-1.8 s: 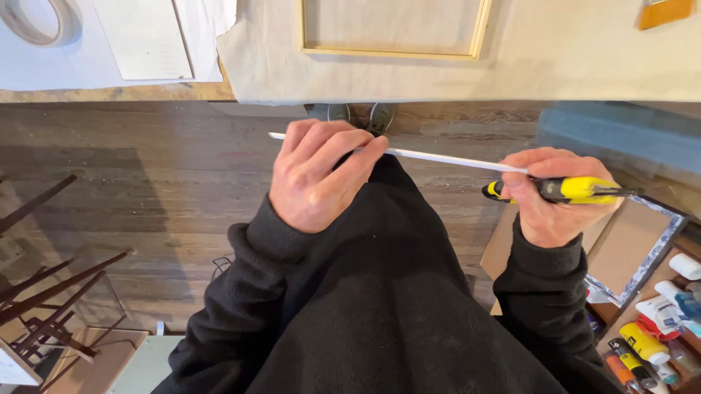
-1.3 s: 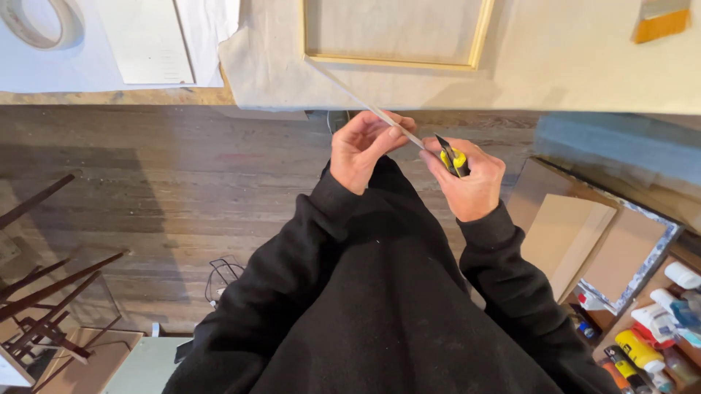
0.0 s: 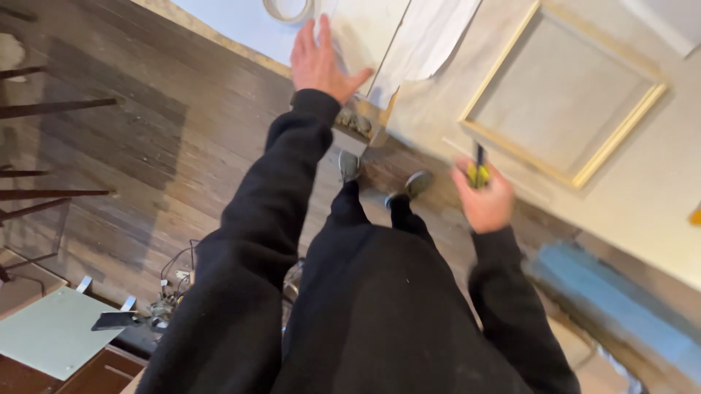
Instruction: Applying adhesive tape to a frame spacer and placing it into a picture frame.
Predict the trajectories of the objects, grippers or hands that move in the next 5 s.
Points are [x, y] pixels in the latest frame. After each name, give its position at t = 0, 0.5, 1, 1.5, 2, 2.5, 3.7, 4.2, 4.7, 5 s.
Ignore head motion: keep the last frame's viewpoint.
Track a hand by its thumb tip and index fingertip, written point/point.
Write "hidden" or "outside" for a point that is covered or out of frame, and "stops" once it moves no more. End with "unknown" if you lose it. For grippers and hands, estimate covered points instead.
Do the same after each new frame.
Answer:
yellow and black utility knife: [479, 171] [427, 144] [438, 118] [377, 104] [385, 121] [394, 114] [392, 109] [395, 111] [402, 112] [411, 73]
roll of white tape: [287, 4] [287, 4] outside [311, 78] [321, 69] [322, 80] [324, 93] [328, 103] [337, 113] [356, 112]
white rectangular board: [367, 31] [368, 6] [343, 36] stops
left hand: [367, 68]/[321, 15] [386, 87]/[339, 38] [315, 28]/[317, 13] [323, 121]/[328, 112] [337, 123]/[333, 103] [346, 132]/[327, 95] [360, 137]/[350, 108] [357, 145]/[357, 119] [359, 145]/[357, 120] [369, 121]/[365, 106]
right hand: [456, 173]/[463, 161] [404, 143]/[406, 138] [408, 119]/[414, 106] [335, 124]/[343, 105] [348, 128]/[351, 122] [348, 124]/[360, 114] [356, 119]/[356, 100] [362, 125]/[364, 107] [375, 122]/[378, 115] [387, 91]/[394, 83]

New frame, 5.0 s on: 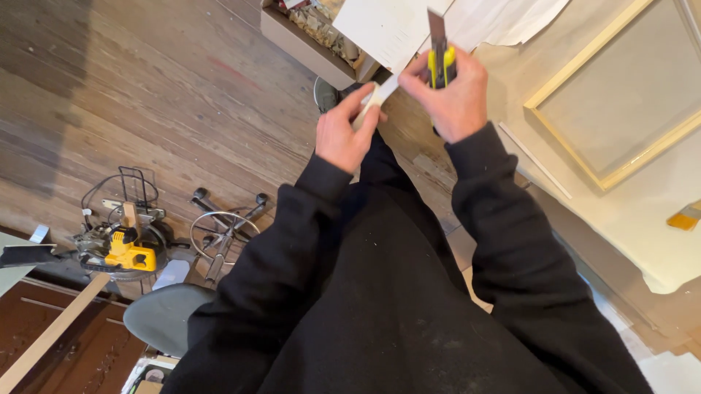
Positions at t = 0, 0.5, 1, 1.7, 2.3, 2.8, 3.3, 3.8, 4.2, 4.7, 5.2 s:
yellow and black utility knife: [441, 61] [444, 30] [439, 33] [435, 33] [431, 33] [430, 34] [430, 35] [429, 34] [432, 29] [433, 30] [407, 63]
roll of white tape: [366, 107] [367, 90] stops
left hand: [374, 110]/[369, 86] [375, 87]/[369, 68] stops
right hand: [405, 78]/[416, 70] [410, 45]/[424, 35] [406, 42]/[423, 33] [406, 42]/[418, 25] [405, 41]/[420, 31] [404, 40]/[419, 35] [405, 40]/[418, 34] [406, 40]/[419, 33] [405, 35]/[422, 23] [409, 40]/[421, 27] [390, 70]/[409, 57]

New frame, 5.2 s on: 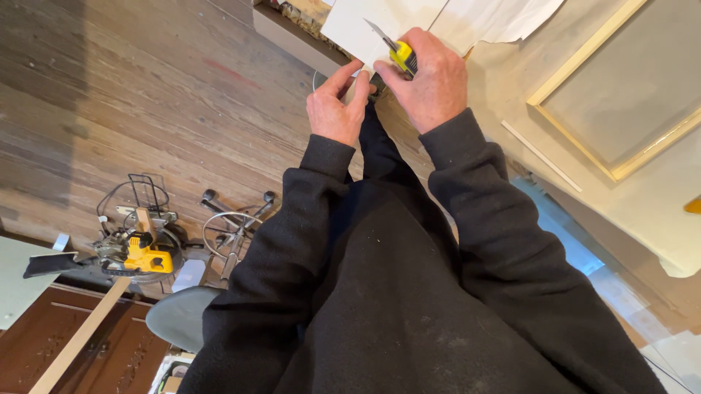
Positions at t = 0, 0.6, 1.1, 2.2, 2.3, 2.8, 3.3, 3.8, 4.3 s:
yellow and black utility knife: [401, 55] [399, 44] [414, 97] [400, 90] [399, 88] [397, 87] [395, 90] [391, 90] [388, 86]
left hand: [366, 78]/[360, 65] [367, 84]/[361, 65] [363, 89]/[337, 38] [363, 85]/[340, 33] [368, 84]/[339, 32] [391, 85]/[330, 36] [388, 81]/[322, 35] [386, 82]/[327, 36] [387, 82]/[328, 36]
right hand: [383, 63]/[403, 49] [379, 62]/[403, 38] [418, 116]/[408, 69] [408, 100]/[404, 64] [408, 102]/[403, 64] [406, 99]/[402, 63] [404, 99]/[396, 63] [403, 98]/[390, 71] [399, 91]/[388, 69]

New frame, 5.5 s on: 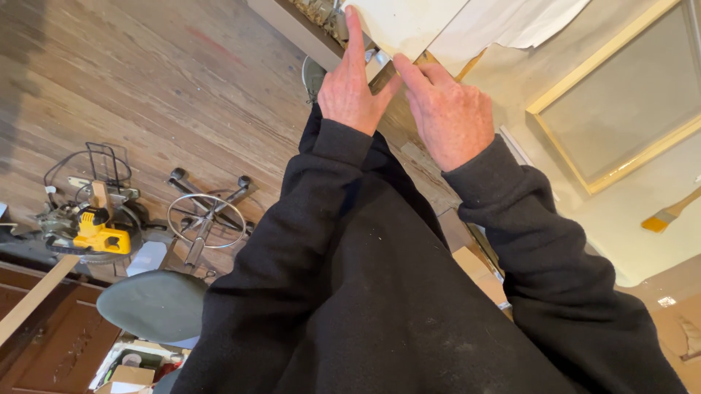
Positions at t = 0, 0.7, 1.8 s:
roll of white tape: [375, 68] [376, 66] [365, 106]
left hand: [399, 72]/[345, 16] [396, 74]/[348, 15] [367, 110]/[357, 69]
right hand: [418, 85]/[406, 55] [420, 83]/[410, 53] [469, 111]/[481, 75]

